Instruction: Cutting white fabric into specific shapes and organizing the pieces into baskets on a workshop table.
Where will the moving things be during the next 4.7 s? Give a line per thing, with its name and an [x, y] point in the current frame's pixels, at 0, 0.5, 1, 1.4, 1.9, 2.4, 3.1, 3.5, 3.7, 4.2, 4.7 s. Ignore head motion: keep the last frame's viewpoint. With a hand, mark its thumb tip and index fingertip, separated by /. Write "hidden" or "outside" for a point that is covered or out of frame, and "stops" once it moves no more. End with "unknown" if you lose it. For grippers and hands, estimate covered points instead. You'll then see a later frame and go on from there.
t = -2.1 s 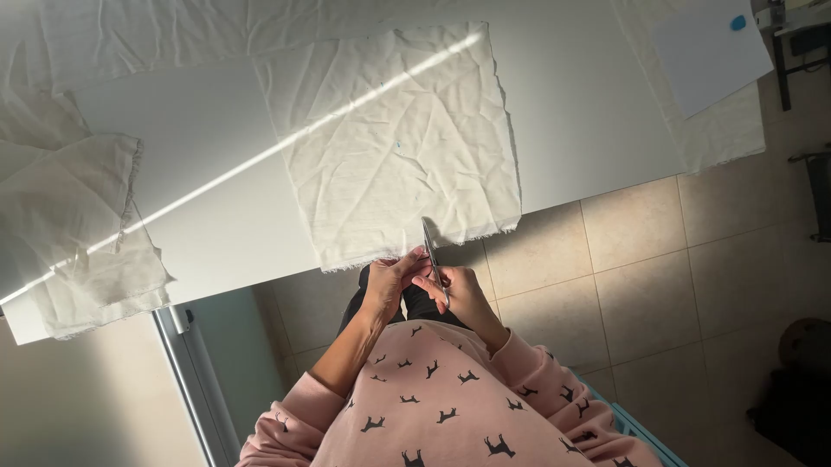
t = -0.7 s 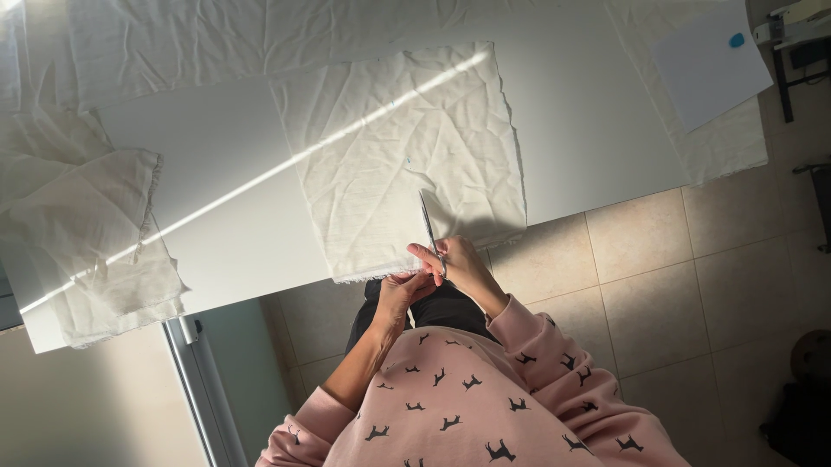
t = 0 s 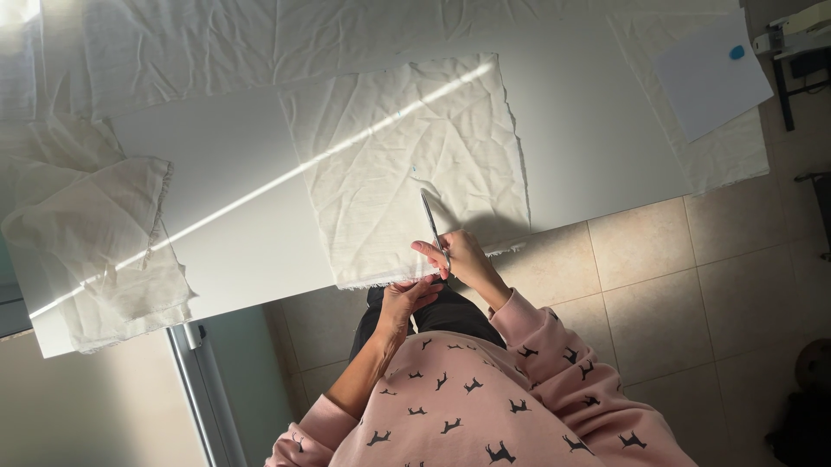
metal scissors: [435, 233] [430, 218] [426, 206] [422, 198] [416, 186] [414, 174] [408, 152] [406, 142] [404, 136] [401, 126] [395, 110]
left hand: [433, 280]/[433, 279] [445, 299]/[450, 292] [442, 289]/[455, 262] [443, 292]/[456, 263] [442, 293]/[455, 265] [440, 295]/[454, 265] stops
right hand: [415, 245]/[433, 265] [410, 230]/[428, 250] [405, 219]/[422, 240] [399, 211]/[418, 233] [394, 195]/[413, 219] [391, 182]/[410, 205] [385, 161]/[405, 186] [381, 149]/[402, 175] [380, 143]/[402, 168] [377, 135]/[401, 160] [370, 117]/[394, 143]

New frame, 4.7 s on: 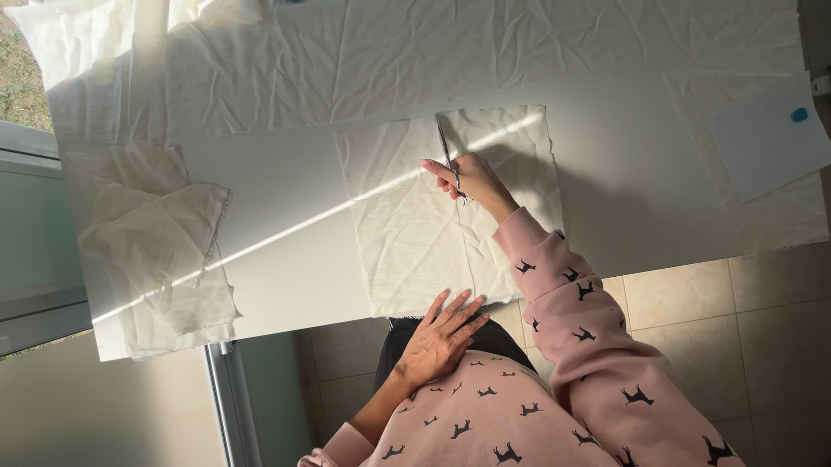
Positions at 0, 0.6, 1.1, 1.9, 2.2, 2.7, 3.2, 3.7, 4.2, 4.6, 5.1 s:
metal scissors: [448, 157] [446, 150] [502, 174] [632, 223] [657, 210] [739, 162] [746, 149] stops
white rectangular fabric piece: [517, 195] [517, 195] [507, 208] [560, 186] [583, 179] [567, 184] stops
white creased fabric piece: [404, 218] [404, 218] [398, 213] [370, 207] stops
left hand: [473, 338]/[492, 314] [469, 339]/[488, 311] [460, 266]/[446, 228] [496, 259]/[503, 227] [510, 197]/[521, 170] [487, 184]/[478, 149] [564, 176]/[575, 147] [563, 163]/[552, 129] [495, 175]/[488, 139] [530, 170]/[512, 139] [520, 175]/[507, 141]
right hand: [424, 163]/[444, 187] [422, 162]/[444, 180] [501, 198]/[514, 174] [599, 233]/[647, 208] [636, 220]/[665, 201] [707, 186]/[744, 164] [629, 171]/[649, 132] [605, 174]/[626, 133] [630, 171]/[657, 132] [604, 183]/[625, 141] [636, 169]/[652, 132]

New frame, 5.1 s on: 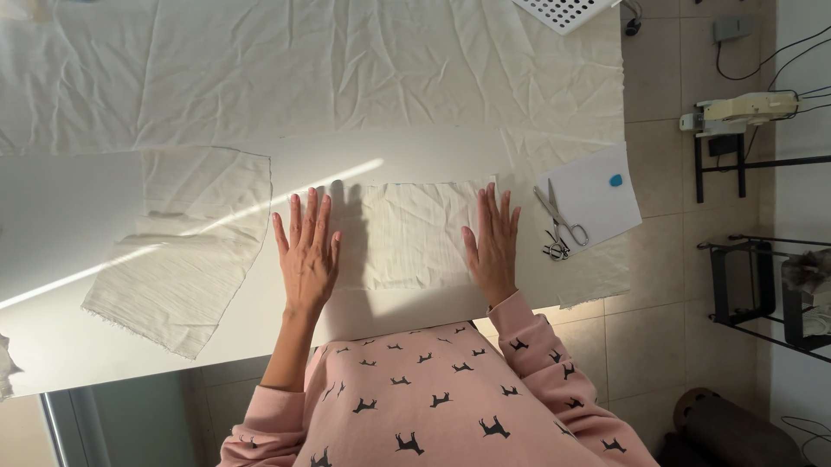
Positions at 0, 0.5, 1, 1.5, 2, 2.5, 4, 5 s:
white creased fabric piece: [188, 246] [188, 246] [188, 246] [188, 246] [188, 246] [188, 246] [381, 192] [407, 247]
left hand: [341, 232]/[327, 195] [328, 278]/[325, 247] [347, 241]/[335, 205] [316, 245]/[307, 210] [302, 266]/[302, 242] [294, 301]/[291, 302] [253, 218]/[254, 194] [318, 268]/[320, 227]
right hand: [462, 228]/[478, 193] [460, 226]/[471, 189] [455, 232]/[474, 195] [471, 215]/[493, 181] [521, 230]/[541, 198] [516, 287]/[519, 312] [533, 184]/[536, 162] [503, 232]/[503, 215]

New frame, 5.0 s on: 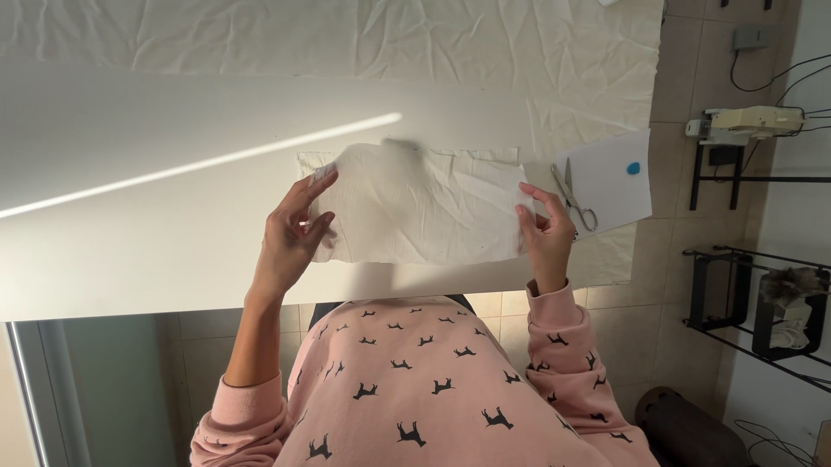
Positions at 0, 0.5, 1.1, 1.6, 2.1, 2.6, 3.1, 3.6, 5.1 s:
white creased fabric piece: [422, 208] [410, 210] [416, 197] [409, 207] [409, 206] [406, 207] [408, 208] [409, 209] [126, 226]
left hand: [329, 216]/[337, 172] [316, 235]/[314, 189] [309, 214]/[313, 166] [309, 228]/[312, 180] [307, 222]/[305, 172] [306, 229]/[306, 183] [309, 228]/[307, 187] [311, 221]/[313, 193] [335, 209]/[315, 162]
right hand: [521, 205]/[523, 187] [502, 219]/[511, 195] [528, 206]/[531, 184] [505, 213]/[511, 189] [516, 211]/[520, 187] [505, 215]/[509, 191] [506, 215]/[510, 191] [507, 215]/[511, 191] [439, 207]/[451, 173]

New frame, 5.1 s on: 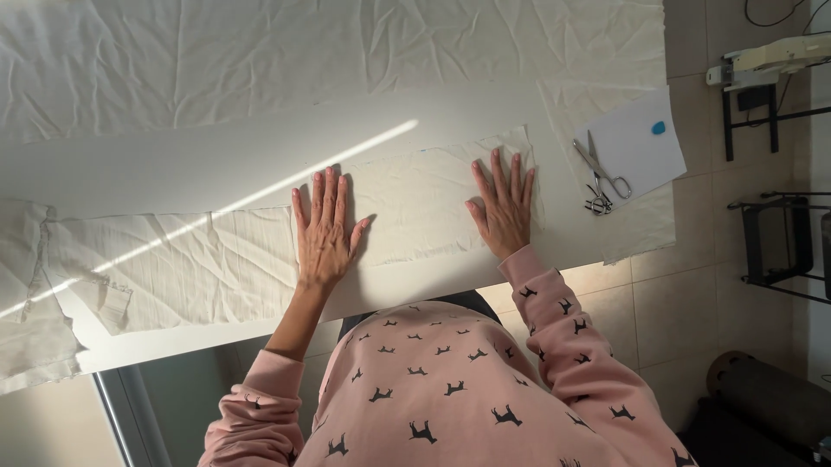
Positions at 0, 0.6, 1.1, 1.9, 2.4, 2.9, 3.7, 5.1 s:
metal scissors: [600, 170] [596, 169] [625, 170] [518, 228] [250, 164] [253, 154] stops
white creased fabric piece: [182, 269] [182, 269] [182, 269] [182, 269] [229, 266] [244, 271] [450, 225] [438, 211]
left hand: [369, 218]/[344, 177] [364, 261]/[353, 263] [342, 272]/[343, 268] [296, 294]/[278, 277] [141, 287]/[77, 269] [125, 272]/[108, 278] [351, 234]/[349, 209] [33, 280]/outside
right hand: [467, 199]/[473, 163] [593, 188]/[611, 180] [620, 183]/[620, 176] [513, 231]/[511, 229] [265, 168]/[246, 165] [293, 224]/[296, 220] [549, 167]/[552, 168] [429, 197]/[424, 157]

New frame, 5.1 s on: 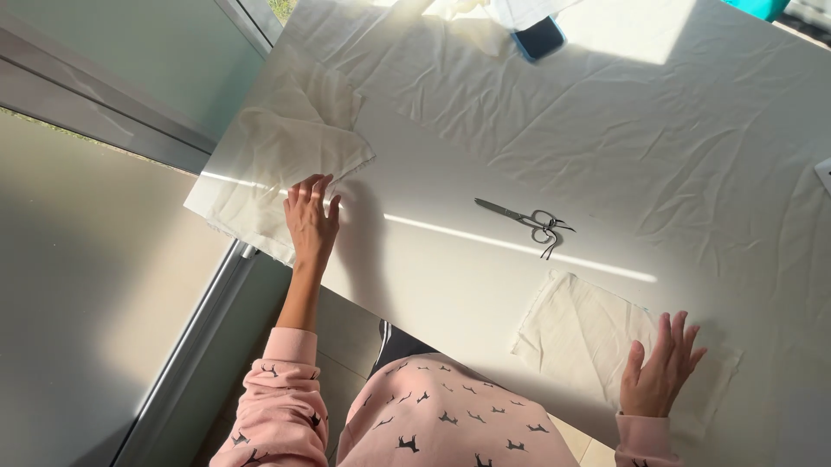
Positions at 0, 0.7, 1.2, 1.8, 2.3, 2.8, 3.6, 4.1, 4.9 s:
white gauzy fabric piece: [299, 149] [316, 141] [401, 244] [469, 273] [532, 309] [560, 307] [603, 370] [630, 362] [618, 351]
left hand: [336, 197]/[330, 174] [369, 129]/[371, 123] [408, 194]/[417, 227] [452, 208]/[451, 198] [482, 253]/[470, 237] [520, 265]/[521, 249] [559, 339]/[563, 326] [551, 328]/[576, 292] [415, 240]/[413, 211]
right hand: [636, 346]/[664, 318] [409, 242]/[442, 187] [444, 280]/[477, 174] [596, 339]/[601, 299] [619, 397]/[616, 388] [679, 332]/[676, 326] [685, 422]/[691, 423] [739, 417]/[740, 412] [618, 362]/[643, 332]

